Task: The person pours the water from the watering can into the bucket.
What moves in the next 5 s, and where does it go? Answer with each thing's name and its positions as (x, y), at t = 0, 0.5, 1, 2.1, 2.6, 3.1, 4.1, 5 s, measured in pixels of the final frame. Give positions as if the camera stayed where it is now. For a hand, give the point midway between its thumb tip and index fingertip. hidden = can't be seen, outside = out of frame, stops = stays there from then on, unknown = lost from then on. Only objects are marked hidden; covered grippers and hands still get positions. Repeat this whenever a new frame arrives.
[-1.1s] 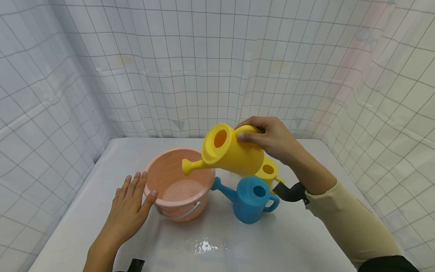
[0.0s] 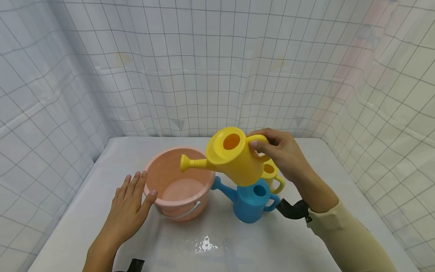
large yellow watering can: (235, 157) (236, 160) (237, 165) (237, 184) (238, 194) (237, 203) (233, 221) (230, 231)
right hand: (242, 141) (247, 146) (250, 151) (254, 173) (255, 184) (254, 195) (250, 211) (247, 221)

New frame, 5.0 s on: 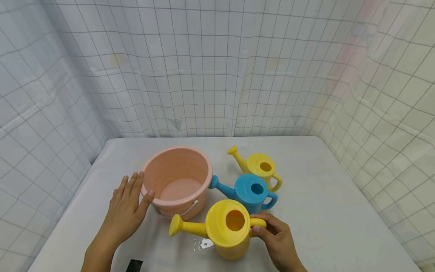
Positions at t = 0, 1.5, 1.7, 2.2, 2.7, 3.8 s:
large yellow watering can: (228, 230) (222, 241) stops
right hand: (244, 219) (235, 230) (235, 230) (235, 230) (234, 231) (239, 228)

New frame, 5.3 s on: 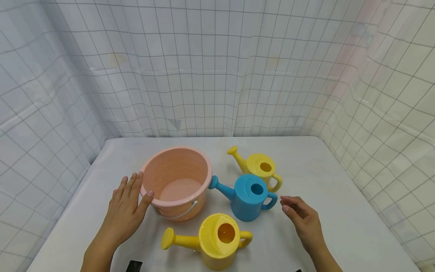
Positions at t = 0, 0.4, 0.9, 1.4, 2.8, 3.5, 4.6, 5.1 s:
right hand: (275, 201) (277, 199) (276, 196) (271, 195) (259, 196) (259, 198) stops

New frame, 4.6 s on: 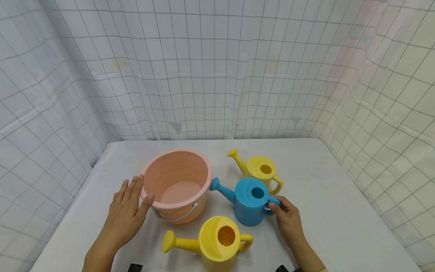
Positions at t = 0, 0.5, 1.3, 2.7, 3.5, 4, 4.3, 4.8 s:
blue watering can: (251, 202) (251, 202) (253, 201) (260, 198) (263, 193) (265, 186) (265, 183) (264, 179)
right hand: (261, 200) (262, 200) (264, 198) (273, 194) (277, 188) (280, 182) (281, 179) (278, 173)

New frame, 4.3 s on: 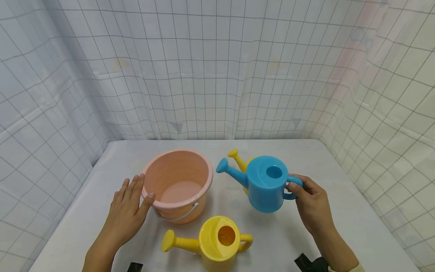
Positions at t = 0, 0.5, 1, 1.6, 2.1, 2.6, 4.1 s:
blue watering can: (266, 184) (264, 180) (255, 175) (241, 174) (234, 172) (229, 169) (222, 160)
right hand: (281, 179) (279, 173) (269, 168) (255, 165) (247, 162) (241, 157) (230, 145)

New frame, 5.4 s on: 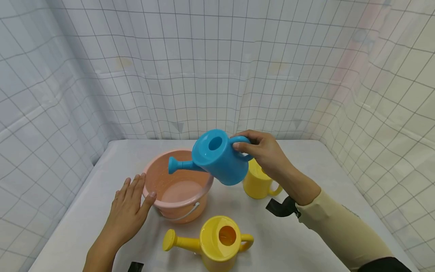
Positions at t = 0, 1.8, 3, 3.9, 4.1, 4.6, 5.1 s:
right hand: (225, 142) (219, 139) stops

